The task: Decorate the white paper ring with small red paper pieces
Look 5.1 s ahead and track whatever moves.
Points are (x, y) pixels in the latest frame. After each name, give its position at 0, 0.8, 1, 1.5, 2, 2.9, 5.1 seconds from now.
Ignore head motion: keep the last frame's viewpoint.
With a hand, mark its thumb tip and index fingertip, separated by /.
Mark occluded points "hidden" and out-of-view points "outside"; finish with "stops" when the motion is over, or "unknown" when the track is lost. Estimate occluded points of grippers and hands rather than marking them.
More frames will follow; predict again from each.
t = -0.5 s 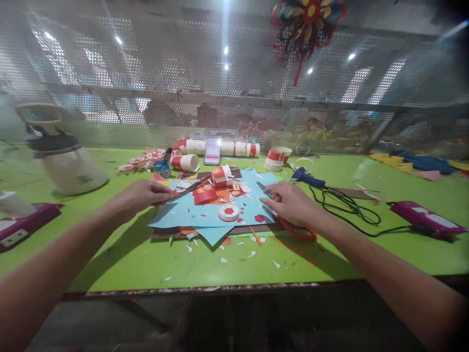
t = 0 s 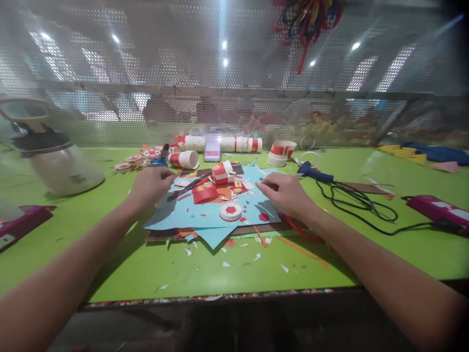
blue hot glue gun: (312, 173) (312, 173) (312, 173) (312, 173) (312, 173) (312, 173) (321, 141)
left hand: (174, 176)/(175, 178) (236, 212)/(238, 194) (235, 216)/(239, 197) (232, 216)/(236, 192) (231, 218)/(236, 196) (232, 214)/(231, 193) (229, 213)/(231, 194)
right hand: (258, 184)/(262, 193) (252, 209)/(253, 214) (253, 206)/(253, 212) (252, 214)/(252, 220) (254, 205)/(254, 211) (312, 155)/(317, 152) (314, 150)/(315, 148)

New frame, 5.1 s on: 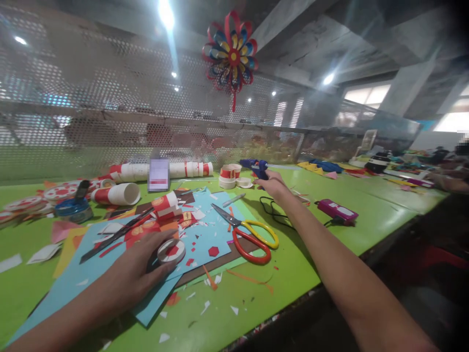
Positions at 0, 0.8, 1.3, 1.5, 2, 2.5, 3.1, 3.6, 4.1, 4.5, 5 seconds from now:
blue hot glue gun: (256, 167) (212, 218) (210, 223) (208, 224) (208, 225) (208, 225) (208, 226) (208, 226) (209, 225) (220, 202) (253, 183)
left hand: (174, 258)/(178, 232) (175, 263)/(177, 227) (177, 265)/(177, 227) (176, 265)/(176, 228) (177, 267)/(178, 231) (176, 267)/(178, 232) (176, 267)/(178, 235) (176, 265)/(179, 235) (176, 264)/(180, 238) (178, 262)/(178, 230) (180, 260)/(178, 230)
right hand: (253, 175)/(254, 172) (216, 232)/(216, 236) (213, 237)/(225, 243) (213, 236)/(224, 241) (213, 234)/(220, 239) (212, 235)/(221, 238) (212, 236)/(225, 240) (212, 235)/(223, 239) (214, 236)/(228, 240) (222, 217)/(224, 217) (249, 189)/(254, 191)

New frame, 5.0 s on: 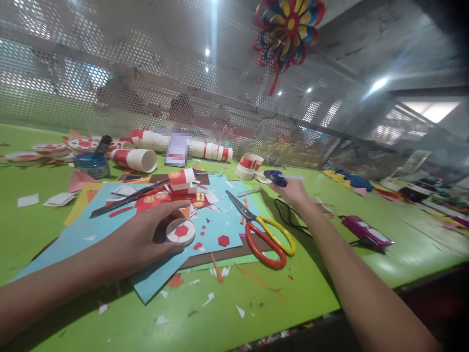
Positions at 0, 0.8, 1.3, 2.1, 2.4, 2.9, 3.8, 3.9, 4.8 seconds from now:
blue hot glue gun: (276, 178) (265, 197) stops
tiny red paper piece: hidden hidden hidden hidden hidden hidden (203, 214) (200, 214) (187, 222)
left hand: (188, 241)/(190, 209) (188, 242)/(188, 219) (186, 242)/(190, 210) (186, 242)/(190, 212) stops
right hand: (269, 183)/(273, 187) (267, 186)/(259, 181) (214, 220)/(208, 229) (214, 217)/(208, 225) (215, 212)/(212, 219) (212, 225)/(212, 233) (208, 214)/(205, 222) (204, 214)/(200, 221) (193, 220)/(194, 230)

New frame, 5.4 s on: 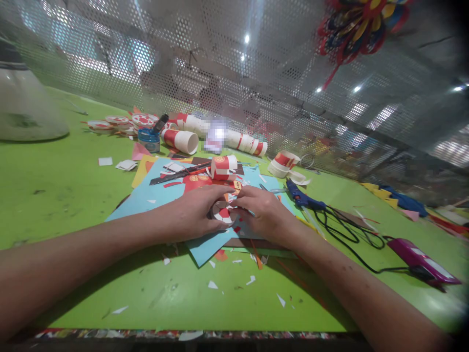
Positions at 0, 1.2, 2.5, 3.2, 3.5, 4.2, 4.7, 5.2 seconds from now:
tiny red paper piece: (229, 205) (235, 207) (236, 211) (236, 212) (236, 212) (237, 210) (234, 199) (234, 203)
left hand: (227, 223)/(236, 197) (227, 224)/(238, 184) (228, 228)/(241, 189) (227, 230)/(240, 190) (227, 229)/(241, 190) (229, 227)/(240, 187) (233, 224)/(234, 199) (241, 210)/(240, 199)
right hand: (238, 207)/(230, 212) (237, 209)/(247, 214) (241, 213)/(246, 219) (247, 214)/(248, 220) (248, 210)/(248, 216) (246, 208)/(251, 216) (241, 205)/(237, 212) (241, 209)/(236, 211)

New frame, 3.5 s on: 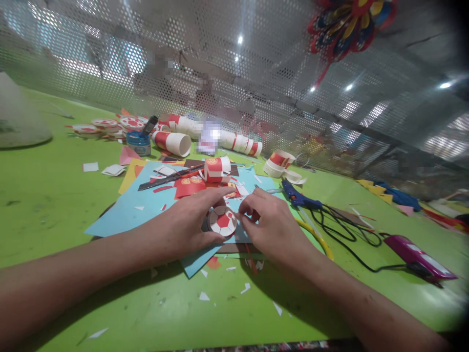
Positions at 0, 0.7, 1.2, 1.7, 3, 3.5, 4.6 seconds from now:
white paper ring with red hexagon center: (223, 222) (224, 220) (222, 212) (225, 217) (224, 227) stops
tiny red paper piece: (229, 216) (231, 214) (227, 202) (227, 206) (225, 216) stops
left hand: (220, 235)/(234, 193) (222, 233)/(233, 190) (226, 229)/(226, 202) (233, 215)/(233, 203) (233, 217)/(230, 216) (235, 218)/(229, 220) (233, 221)/(229, 219)
right hand: (242, 214)/(242, 219) (240, 211)/(245, 220) (234, 208)/(230, 216) (234, 213)/(229, 216) (231, 217)/(225, 224) stops

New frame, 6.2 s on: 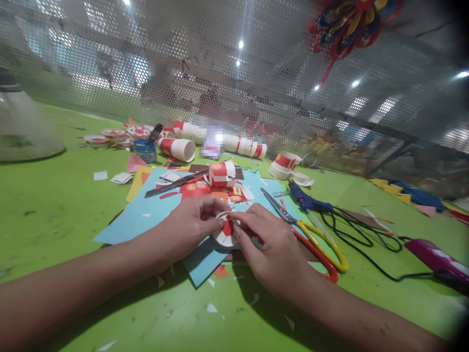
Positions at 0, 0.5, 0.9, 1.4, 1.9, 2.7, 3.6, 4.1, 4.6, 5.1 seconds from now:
white paper ring with red hexagon center: (227, 229) (228, 230) (228, 231) (230, 240) (229, 243) (228, 243) (227, 232) stops
tiny red paper piece: (228, 218) (229, 219) (229, 220) (231, 229) (230, 231) (230, 231) (228, 221) stops
left hand: (234, 223)/(234, 219) (232, 225)/(234, 221) (234, 225)/(232, 221) (238, 231)/(236, 231) (238, 232)/(237, 235) (238, 232)/(237, 233) (234, 222)/(234, 223) (235, 222)/(235, 224) (233, 222)/(235, 226) (233, 222)/(233, 222)
right hand: (239, 228)/(229, 232) (238, 229)/(221, 225) (242, 223)/(236, 217) (237, 227)/(241, 229) (236, 229)/(240, 235) (238, 229)/(239, 234) (241, 232)/(229, 235) (240, 232)/(224, 231) (240, 234)/(231, 245) (238, 236)/(225, 234)

